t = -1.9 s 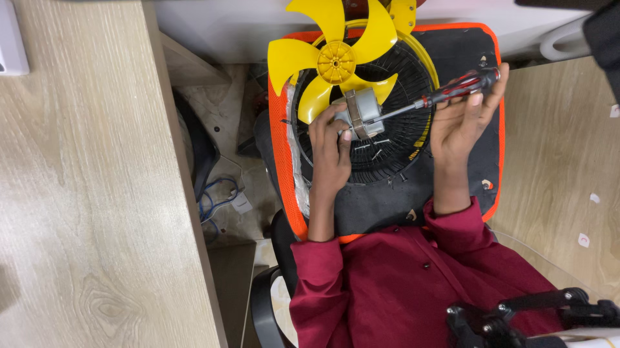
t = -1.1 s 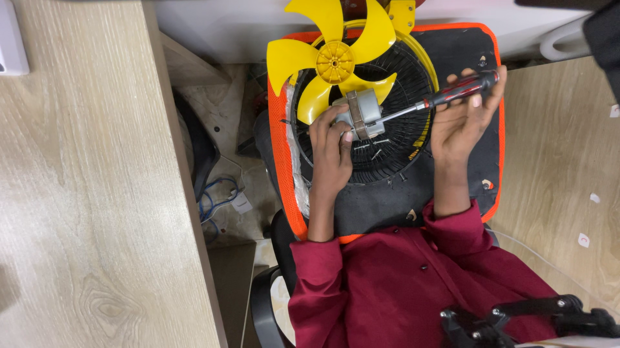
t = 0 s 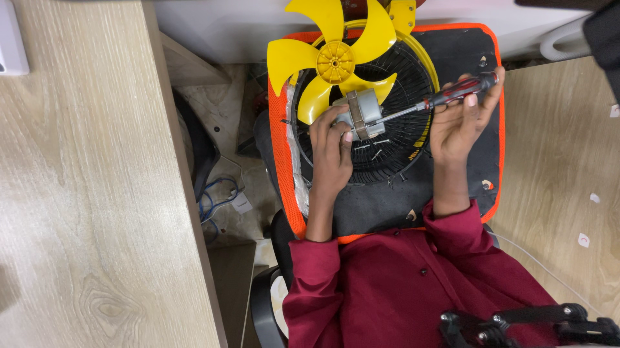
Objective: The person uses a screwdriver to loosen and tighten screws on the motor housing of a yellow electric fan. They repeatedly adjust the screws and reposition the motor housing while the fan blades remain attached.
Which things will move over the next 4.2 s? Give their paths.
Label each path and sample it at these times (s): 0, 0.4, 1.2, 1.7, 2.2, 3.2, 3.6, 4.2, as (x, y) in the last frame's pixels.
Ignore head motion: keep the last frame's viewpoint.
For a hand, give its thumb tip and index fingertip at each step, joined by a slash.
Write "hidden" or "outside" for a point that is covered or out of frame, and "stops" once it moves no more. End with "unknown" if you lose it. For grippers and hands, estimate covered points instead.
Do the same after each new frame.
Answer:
right hand: (472, 97)/(501, 73) (474, 103)/(502, 75) (469, 102)/(513, 80) (488, 97)/(512, 77) (485, 105)/(511, 77) (482, 96)/(508, 73) (474, 102)/(508, 76) (480, 105)/(509, 78)

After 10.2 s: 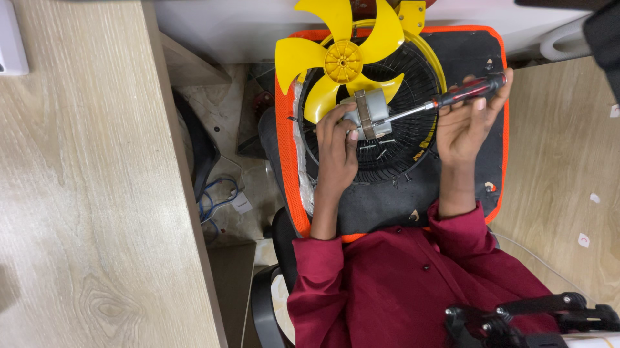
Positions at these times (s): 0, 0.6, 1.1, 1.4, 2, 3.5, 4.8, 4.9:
red and black screwdriver: (450, 98) (451, 101) (451, 98) (451, 99) (436, 109) (400, 95) stops
right hand: (480, 100)/(508, 76) (480, 98)/(512, 74) (478, 102)/(509, 76) (479, 99)/(512, 74) (462, 103)/(488, 76) (390, 134)/(386, 122) (379, 127)/(379, 120) (376, 127)/(378, 120)

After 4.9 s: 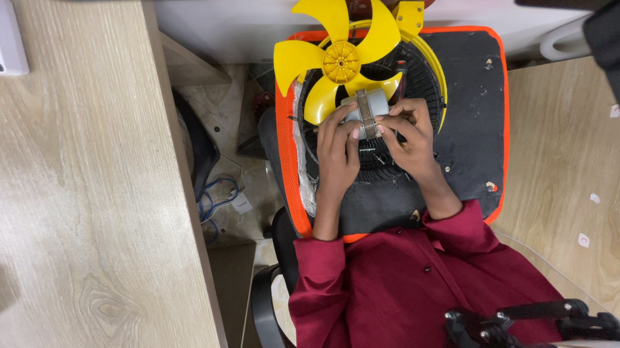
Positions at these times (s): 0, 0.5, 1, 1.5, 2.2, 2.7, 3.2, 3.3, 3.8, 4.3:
silver fan motor: (366, 114) (366, 116) (370, 118) (379, 117) stops
long silver bolt: (371, 122) (375, 123) (384, 127) (398, 132) hidden hidden hidden hidden hidden hidden
left hand: (356, 128)/(358, 124) (333, 131)/(334, 125) (331, 155)/(330, 146) (323, 162)/(316, 143) (318, 154)/(309, 146) (322, 165)/(320, 153) (345, 159)/(339, 148) (341, 158)/(337, 147) (326, 147)/(318, 137) (326, 156)/(332, 145)
right hand: (376, 127)/(377, 120) (384, 123)/(384, 119) (394, 125)/(397, 121) (408, 131)/(410, 128) (354, 188)/(353, 177) (361, 186)/(358, 178) (367, 184)/(366, 177) stops

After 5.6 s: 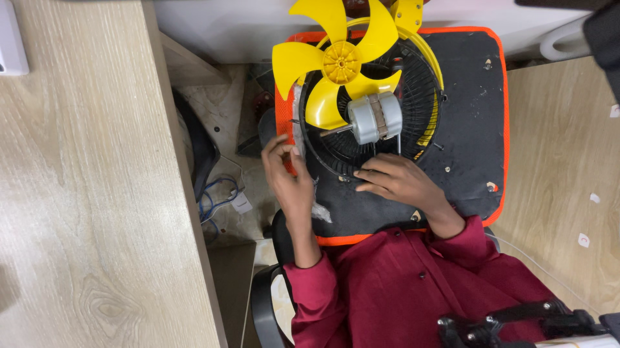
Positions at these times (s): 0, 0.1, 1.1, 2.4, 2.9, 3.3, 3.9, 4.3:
left hand: (296, 149)/(293, 148) (322, 148)/(317, 147) (362, 133)/(364, 126) (370, 136)/(369, 133) stops
right hand: (361, 190)/(360, 175) (373, 174)/(369, 163) (379, 129)/(381, 126) (377, 141)/(387, 118) (377, 139)/(387, 125) (376, 139)/(383, 132) (379, 135)/(388, 130) (376, 140)/(388, 125)

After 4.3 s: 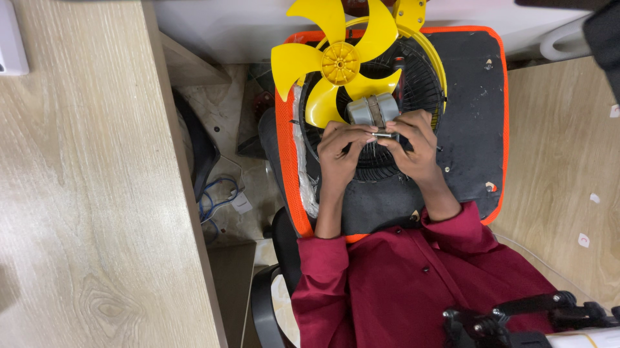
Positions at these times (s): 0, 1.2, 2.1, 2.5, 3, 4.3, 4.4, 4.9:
left hand: (370, 135)/(371, 134) (370, 135)/(371, 133) (374, 137)/(374, 135) (375, 138)/(375, 136) (376, 140)/(375, 137) (387, 141)/(352, 106) stops
right hand: (376, 140)/(388, 125) (377, 137)/(387, 130) (379, 136)/(388, 132) (380, 137)/(388, 134) (378, 146)/(387, 139) (404, 132)/(401, 128) (401, 136)/(399, 129) (394, 154)/(406, 105)

